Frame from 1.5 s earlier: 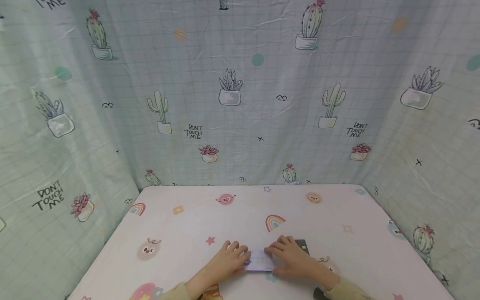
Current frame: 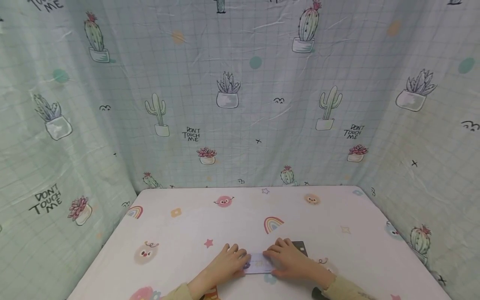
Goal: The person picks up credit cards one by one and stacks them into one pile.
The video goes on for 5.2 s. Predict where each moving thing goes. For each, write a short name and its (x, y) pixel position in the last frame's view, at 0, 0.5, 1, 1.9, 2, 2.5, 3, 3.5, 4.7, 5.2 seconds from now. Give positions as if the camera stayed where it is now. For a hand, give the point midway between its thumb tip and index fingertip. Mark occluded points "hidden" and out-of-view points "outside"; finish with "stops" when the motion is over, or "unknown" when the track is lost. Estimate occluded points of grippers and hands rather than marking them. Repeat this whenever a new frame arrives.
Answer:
left hand: (246, 268) (244, 268) (243, 268) (243, 266) (243, 266) (245, 266) (245, 265) (245, 265) (252, 257) (262, 255)
right hand: (265, 264) (263, 265) (262, 266) (264, 264) (265, 264) (264, 264) (265, 265) (267, 265) (281, 260) (288, 258)

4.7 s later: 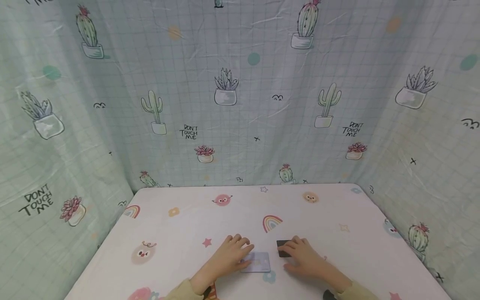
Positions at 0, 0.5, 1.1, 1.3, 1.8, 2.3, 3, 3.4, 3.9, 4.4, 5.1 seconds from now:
left hand: (251, 256) (261, 255) (271, 253) (275, 254) (278, 252) (282, 251) stops
right hand: (280, 259) (287, 257) (292, 253) (295, 253) stops

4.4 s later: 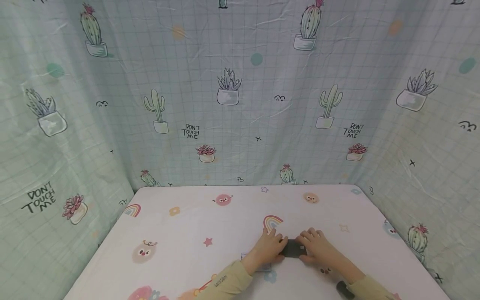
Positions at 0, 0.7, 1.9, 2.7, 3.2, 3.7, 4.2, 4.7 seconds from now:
black credit card: (293, 248) (294, 247) (292, 247) (286, 252) (283, 254) (278, 257) (273, 259) (268, 259)
left hand: (285, 249) (285, 248) (283, 249) (278, 254) (274, 256) (269, 260) (264, 261) (259, 262)
right hand: (296, 250) (297, 250) (295, 250) (290, 254) (287, 256) (283, 258) (277, 260) (274, 262)

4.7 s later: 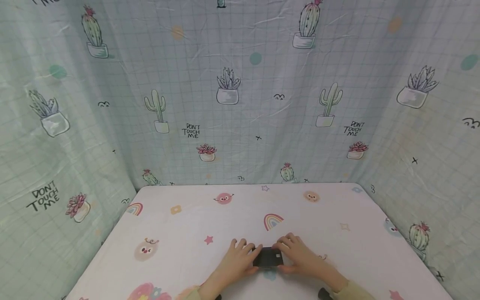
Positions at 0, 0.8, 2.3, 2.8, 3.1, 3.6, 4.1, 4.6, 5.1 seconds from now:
black credit card: (268, 257) (262, 258) (257, 259) stops
left hand: (259, 259) (253, 259) (248, 260) stops
right hand: (274, 259) (268, 260) (263, 261) stops

